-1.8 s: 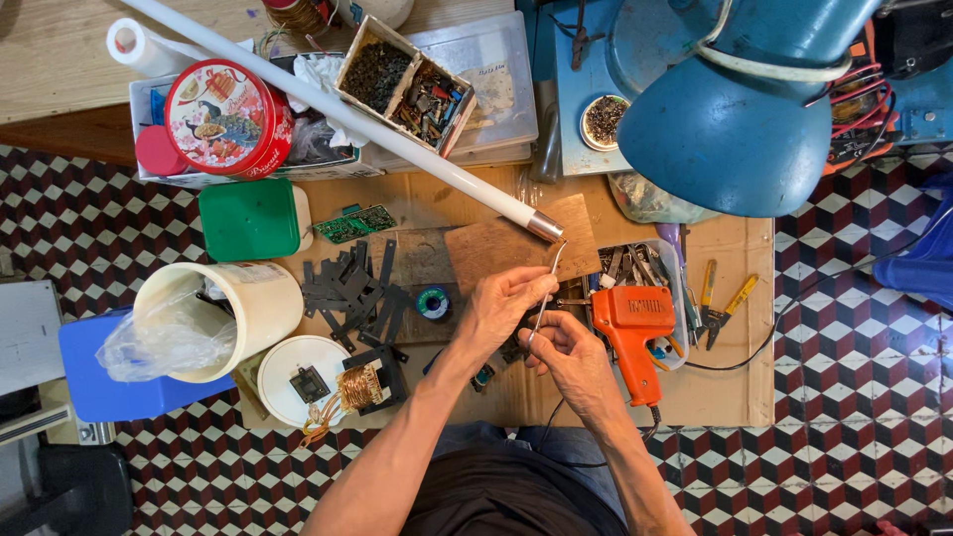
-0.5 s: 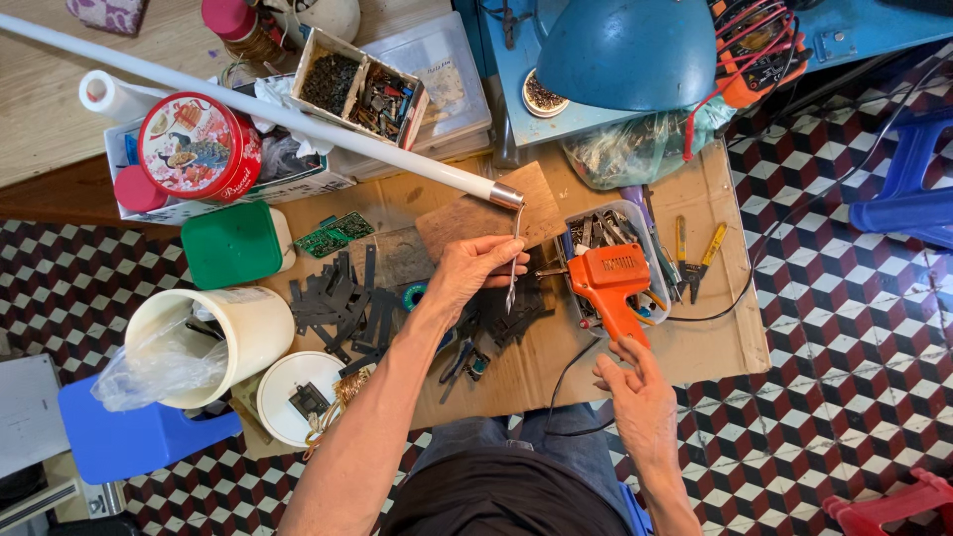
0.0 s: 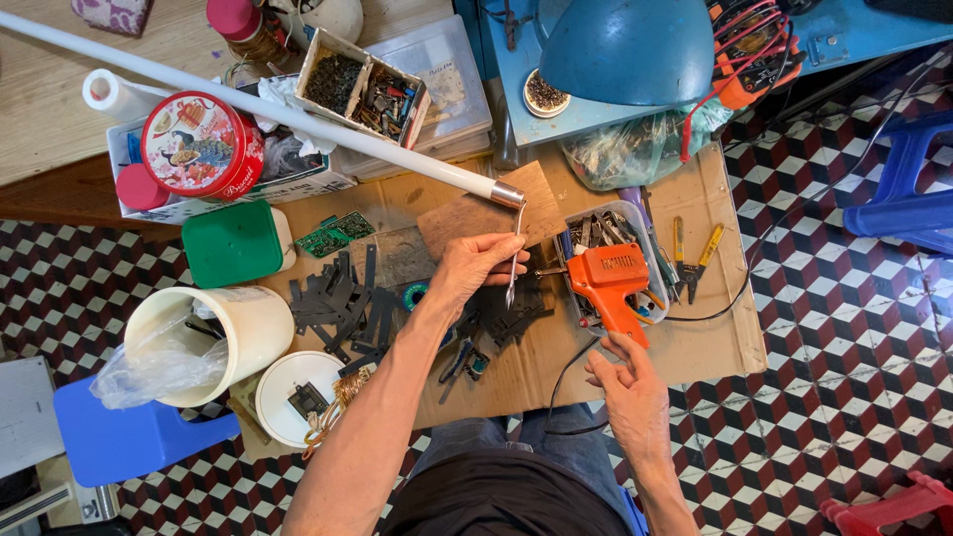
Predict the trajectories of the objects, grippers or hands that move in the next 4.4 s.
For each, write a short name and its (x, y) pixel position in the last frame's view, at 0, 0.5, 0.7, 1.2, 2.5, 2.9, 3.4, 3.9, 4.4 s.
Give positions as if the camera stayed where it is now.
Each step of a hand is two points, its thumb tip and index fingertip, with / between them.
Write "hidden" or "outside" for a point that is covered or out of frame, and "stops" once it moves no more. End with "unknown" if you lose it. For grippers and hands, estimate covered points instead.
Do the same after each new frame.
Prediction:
orange soldering gun: (609, 280) (606, 280) (607, 275) (608, 275) (682, 197) (645, 173) stops
right hand: (596, 356)/(611, 333) (603, 322)/(634, 296) (594, 321)/(632, 284) (588, 323)/(636, 295) (616, 210)/(623, 205) (595, 175)/(604, 179) (605, 200)/(633, 160) (603, 201)/(650, 153) (597, 198)/(642, 160)

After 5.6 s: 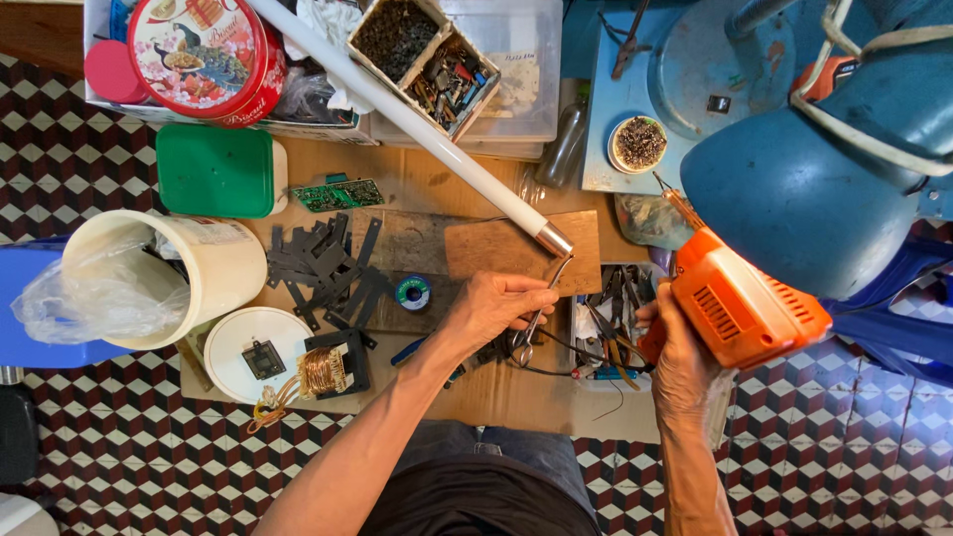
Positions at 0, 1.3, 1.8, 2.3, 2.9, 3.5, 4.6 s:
orange soldering gun: (736, 305) (688, 390) (668, 391) (664, 392) (655, 376) (672, 370) (665, 359)
right hand: (663, 292)/(662, 290) (626, 368)/(629, 356) (610, 375)/(614, 361) (599, 383)/(602, 369) (600, 391)/(594, 371) (611, 387)/(603, 365) (605, 379)/(645, 349)

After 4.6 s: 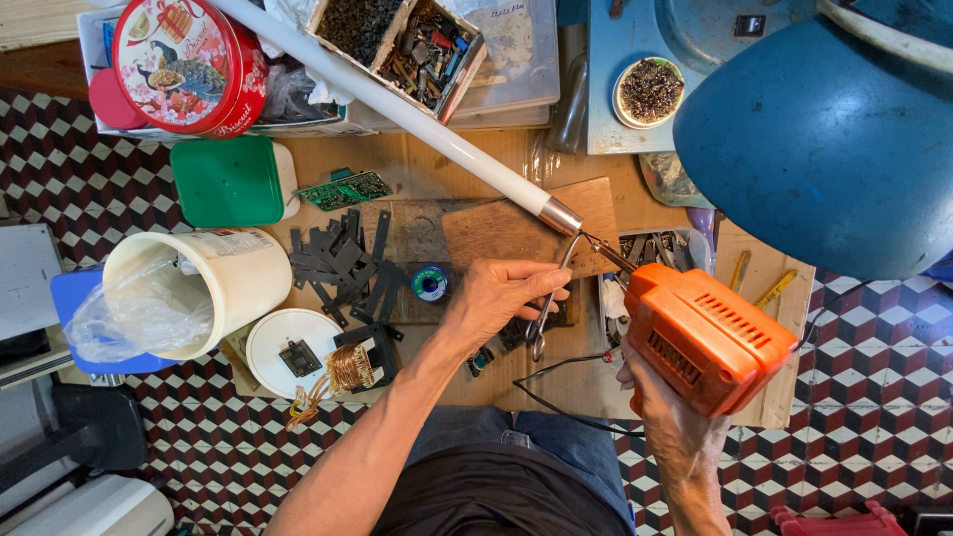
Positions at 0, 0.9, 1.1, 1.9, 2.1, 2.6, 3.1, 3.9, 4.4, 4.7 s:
right hand: (634, 365)/(678, 328) (634, 356)/(690, 322) (635, 360)/(698, 323) (633, 352)/(692, 316) (632, 351)/(690, 314) (633, 347)/(669, 321) (631, 347)/(679, 315) (634, 349)/(659, 326) (634, 344)/(659, 320) (633, 349)/(638, 334)

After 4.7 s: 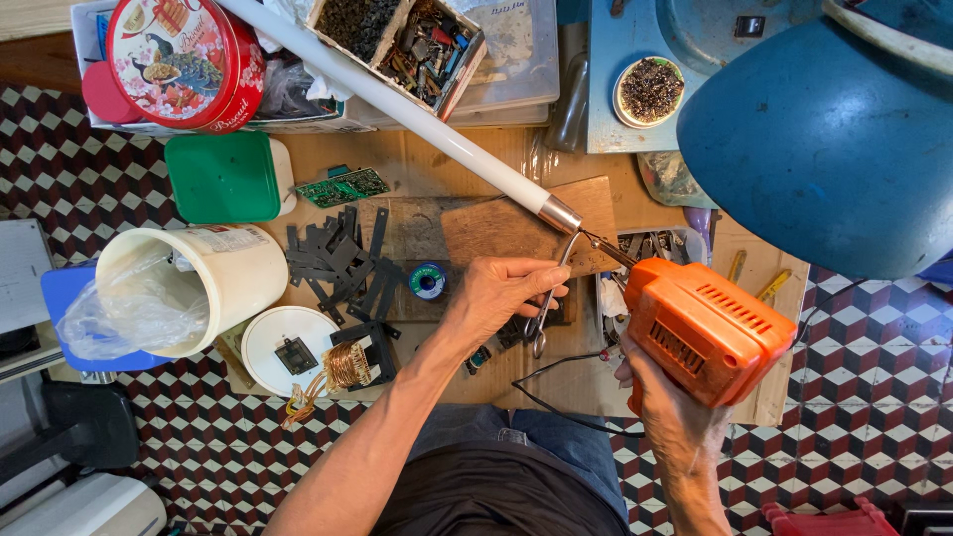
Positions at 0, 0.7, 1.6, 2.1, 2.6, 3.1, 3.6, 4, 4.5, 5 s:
orange soldering gun: (704, 332) (725, 338) (728, 339) (730, 339) (730, 340) (724, 342) (727, 369) (669, 350) (674, 317) (676, 322)
right hand: (631, 347)/(636, 333) (647, 342)/(655, 334) (648, 344)/(659, 332) (650, 342)/(652, 340) (651, 344)/(659, 336) (649, 347)/(653, 339) (661, 358)/(692, 344) (693, 350)/(721, 332) (669, 354)/(699, 323) (549, 347)/(541, 324)

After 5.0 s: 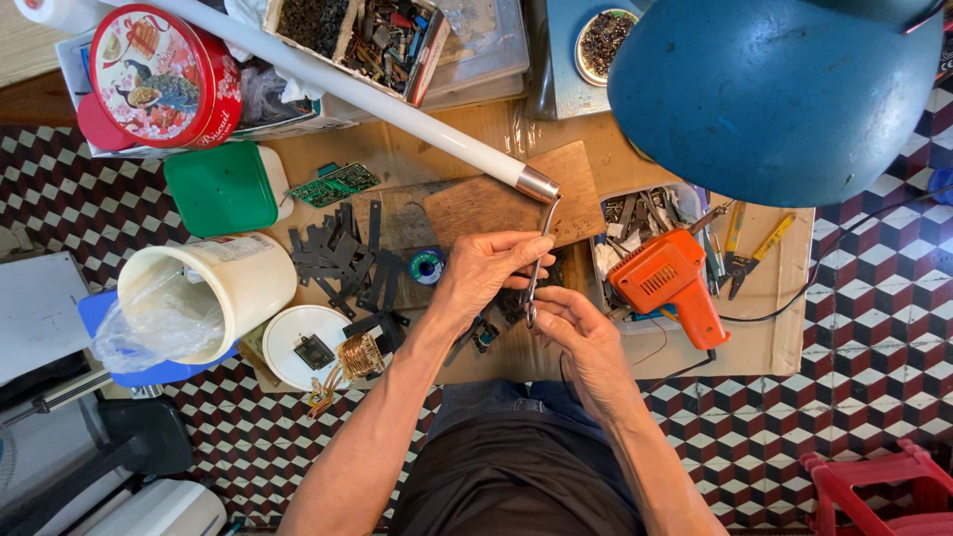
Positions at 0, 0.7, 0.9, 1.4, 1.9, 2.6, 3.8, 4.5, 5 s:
left hand: (540, 242)/(547, 241) (539, 242)/(544, 241) (540, 241)/(545, 239) (540, 242)/(545, 241) (539, 244)/(545, 241) (538, 242)/(542, 238) (538, 242)/(544, 235) (529, 233)/(536, 238) (433, 111)/(426, 140)
right hand: (542, 317)/(535, 296) (530, 313)/(518, 284) (526, 312)/(516, 284) (524, 310)/(515, 283) (520, 306)/(510, 283) (517, 307)/(508, 279) (514, 309)/(509, 304) (517, 305)/(507, 296) (512, 306)/(513, 296)

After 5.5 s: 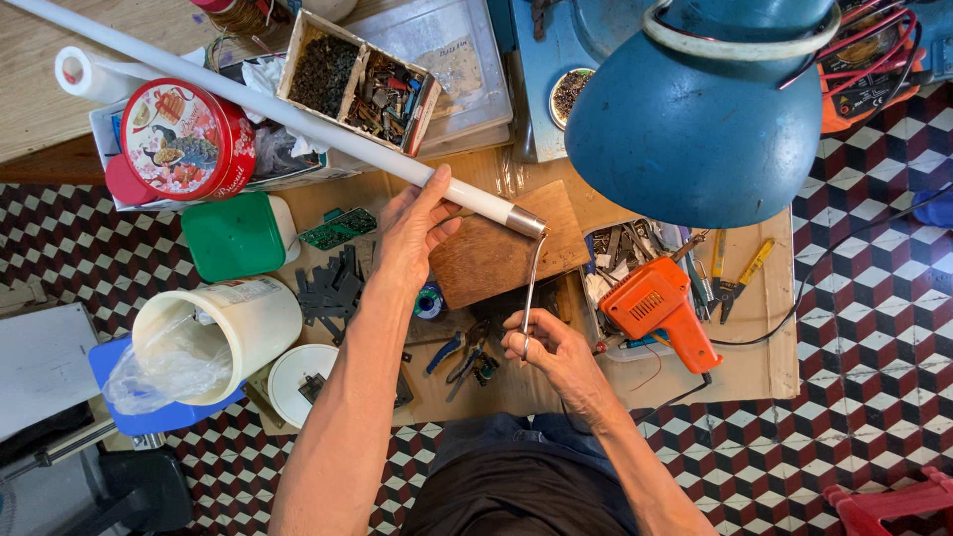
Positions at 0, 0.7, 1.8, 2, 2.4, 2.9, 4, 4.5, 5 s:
right hand: (512, 337)/(508, 329) (526, 338)/(517, 333) (525, 341)/(516, 325) (525, 344)/(514, 330) (524, 342)/(514, 328) (525, 341)/(513, 328) (527, 342)/(517, 328) stops

